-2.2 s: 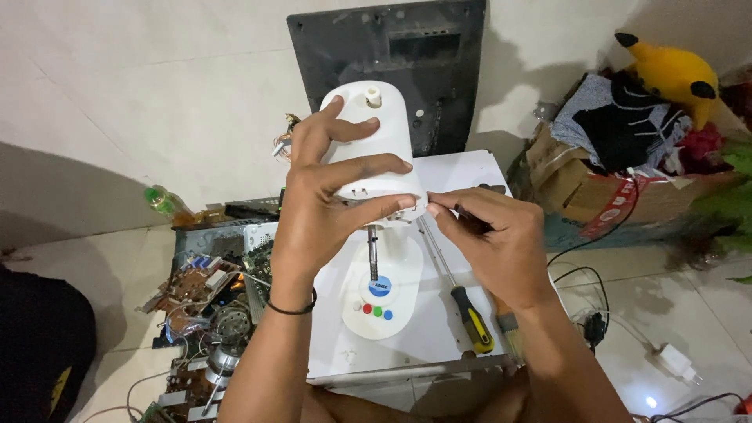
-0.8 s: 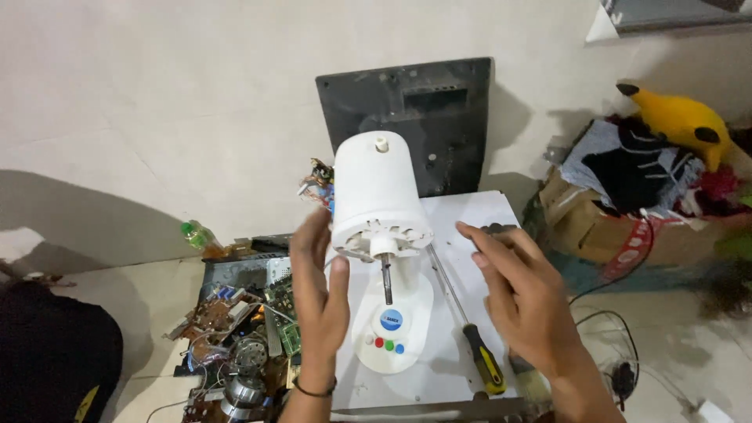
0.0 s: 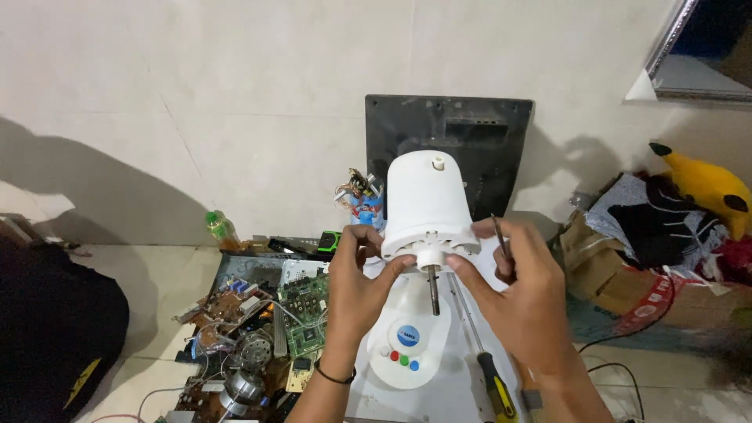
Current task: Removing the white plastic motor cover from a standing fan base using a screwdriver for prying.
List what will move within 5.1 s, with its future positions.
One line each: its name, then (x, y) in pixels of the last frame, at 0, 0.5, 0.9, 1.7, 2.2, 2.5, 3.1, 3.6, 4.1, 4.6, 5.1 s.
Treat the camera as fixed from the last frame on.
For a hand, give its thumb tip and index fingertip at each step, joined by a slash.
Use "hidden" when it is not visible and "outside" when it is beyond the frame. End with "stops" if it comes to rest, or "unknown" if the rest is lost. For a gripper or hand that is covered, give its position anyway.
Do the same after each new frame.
white plastic fan with motor cover: (428, 223) (427, 223) (427, 221) (427, 226) (428, 222) (423, 220) (419, 219) (421, 219) (422, 220) (416, 220) (412, 212)
long screwdriver with black and yellow handle: (503, 244) (480, 228) (485, 223) (477, 289) (462, 323) (459, 320) (459, 319) (460, 322) (460, 328) (460, 330) (466, 348)
left hand: (413, 259)/(379, 245) (437, 259)/(391, 238) (416, 259)/(387, 243) (407, 280)/(389, 261) (413, 274)/(396, 262) (414, 273)/(396, 258) (432, 271)/(391, 253) (442, 274)/(392, 248) (443, 278)/(395, 251) (440, 277)/(389, 244) (434, 272)/(374, 231)
right hand: (458, 264)/(478, 225) (430, 259)/(453, 234) (439, 260)/(453, 236) (455, 261)/(470, 247) (446, 280)/(456, 263) (444, 276)/(451, 265) (449, 276)/(449, 270) (449, 280)/(450, 270) (451, 281)/(450, 266) (451, 280)/(450, 263) (474, 278)/(449, 265)

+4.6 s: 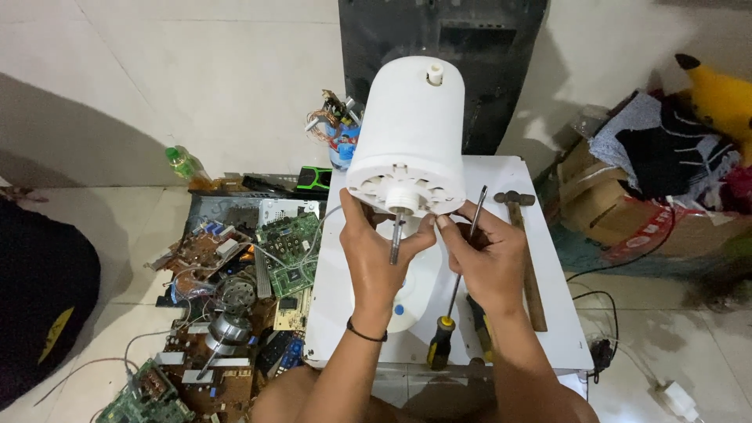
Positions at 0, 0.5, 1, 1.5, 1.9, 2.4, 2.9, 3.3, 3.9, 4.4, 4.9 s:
white plastic fan with motor cover: (408, 152) (403, 142) (426, 151) (423, 152) (428, 151) (419, 153) (426, 152) (429, 156) (436, 158) (433, 159) (409, 160)
long screwdriver with black and yellow handle: (458, 278) (466, 299) (531, 298) (552, 275) (565, 248) (514, 330) (471, 330) (473, 340) (461, 340) (491, 335) (523, 340)
left hand: (437, 220)/(376, 183) (430, 215)/(357, 167) (428, 215)/(391, 168) (422, 214)/(395, 171) (424, 215)/(397, 169) (444, 229)/(408, 194) (450, 223)/(409, 190) (443, 219)/(405, 187) (435, 224)/(419, 192) (438, 221)/(406, 188) (428, 221)/(420, 213)
right hand: (450, 222)/(448, 202) (478, 220)/(448, 206) (468, 229)/(461, 214) (464, 229)/(453, 220) (465, 228)/(452, 226) (450, 242)/(450, 221) (453, 242)/(448, 223) (459, 228)/(453, 220) (474, 217)/(475, 214) (475, 219)/(476, 216) (518, 255)/(502, 230)

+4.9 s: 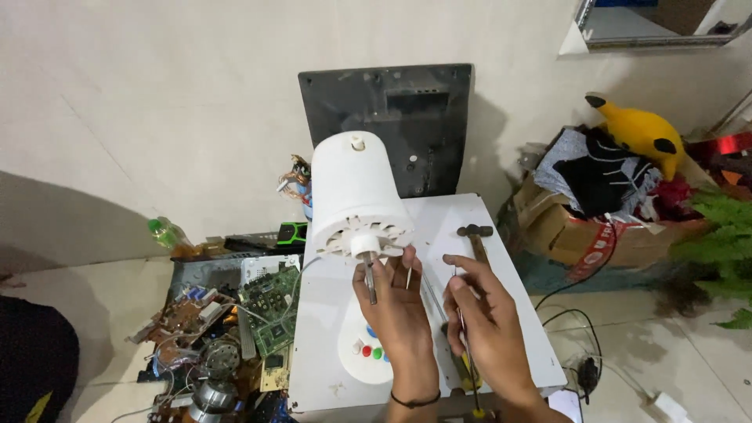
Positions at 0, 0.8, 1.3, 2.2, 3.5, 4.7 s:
white plastic fan with motor cover: (358, 209) (381, 206) (383, 205) (392, 207) (402, 215) (399, 214)
long screwdriver with black and yellow handle: (469, 358) (405, 304) (388, 303) (380, 305) (393, 378) (383, 384)
left hand: (379, 261)/(374, 254) (380, 265)/(355, 254) (380, 269)/(354, 268) (387, 273)/(362, 272) (381, 195)/(369, 154) (378, 193)/(356, 159)
right hand: (455, 282)/(442, 262) (389, 305)/(381, 270) (391, 320)/(378, 274) (382, 324)/(379, 283) (388, 328)/(400, 284) (397, 310)/(415, 275)

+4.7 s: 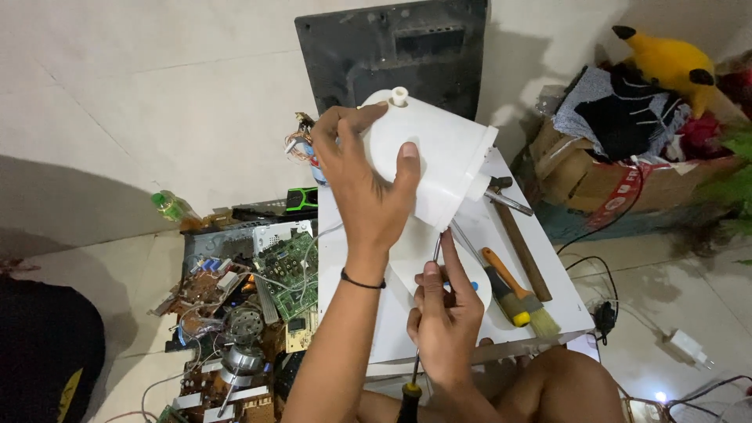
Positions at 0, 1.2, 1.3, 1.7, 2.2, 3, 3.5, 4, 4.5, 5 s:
white plastic fan with motor cover: (430, 167) (436, 173) (436, 173) (432, 171) (433, 162) (424, 154) (430, 157) (439, 154) (442, 154) (446, 155)
long screwdriver with black and yellow handle: (419, 343) (492, 271) (492, 270) (564, 279) (554, 292) (465, 230) (457, 225) (469, 230) (461, 227) (459, 229)
left hand: (410, 144)/(383, 107) (409, 138)/(403, 98) (408, 137)/(403, 98) (402, 135)/(403, 99) (372, 192)/(347, 181) (447, 219)/(433, 212) (448, 217)/(434, 209) (457, 212)/(428, 207) (455, 214)/(396, 175) (451, 218)/(418, 197)
right hand: (429, 270)/(444, 233) (469, 259)/(460, 230) (472, 258)/(459, 229) (479, 251)/(452, 228) (461, 256)/(430, 238) (473, 247)/(458, 215) (473, 247)/(454, 213) (466, 240)/(465, 212) (465, 244)/(456, 215) (470, 246)/(455, 213)

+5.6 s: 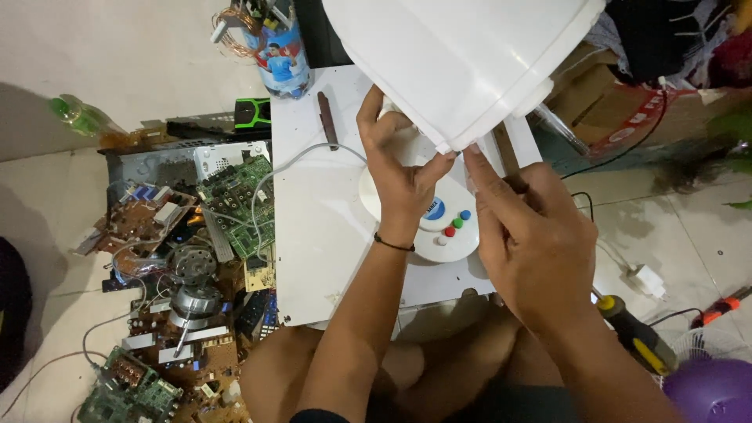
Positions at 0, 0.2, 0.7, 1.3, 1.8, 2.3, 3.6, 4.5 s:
white plastic fan with motor cover: (461, 65) (465, 59) (452, 53) (406, 50) (406, 55) (403, 51) (390, 47) (392, 73)
long screwdriver with black and yellow handle: (576, 273) (559, 269) (472, 179) (498, 271) (505, 288) (502, 280) (601, 242) (557, 191)
left hand: (461, 149)/(413, 119) (461, 144)/(401, 112) (461, 161)/(394, 68) (454, 135)/(353, 89) (454, 134)/(350, 94) (452, 135)/(345, 93) (441, 137)/(352, 84) (355, 146)/(335, 111)
right hand: (492, 192)/(468, 149) (485, 190)/(473, 145) (471, 191)/(471, 156) (460, 191)/(460, 148) (464, 191)/(466, 150) (466, 186)/(462, 150) (488, 165)/(462, 149) (544, 210)/(522, 185)

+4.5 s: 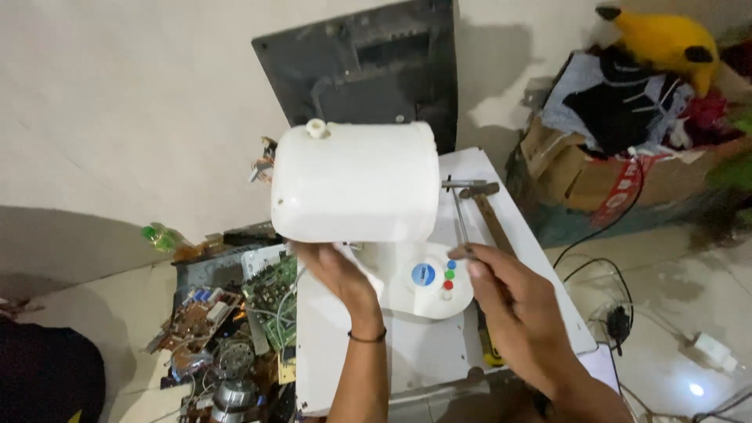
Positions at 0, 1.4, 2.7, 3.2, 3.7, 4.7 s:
white plastic fan with motor cover: (356, 188) (322, 208) (340, 210) (337, 210) (337, 212) (324, 214)
long screwdriver with black and yellow handle: (475, 258) (437, 260) (445, 246) (440, 261) (441, 271) (536, 274)
left hand: (334, 241)/(323, 217) (309, 272)/(284, 252) (329, 274)/(296, 264) (330, 265)/(291, 267) (340, 262)/(290, 259) (337, 259)/(291, 265)
right hand: (466, 275)/(451, 257) (384, 218)/(395, 186) (408, 241)/(412, 219) (396, 245)/(404, 220) (383, 246)/(406, 222) (393, 245)/(342, 216)

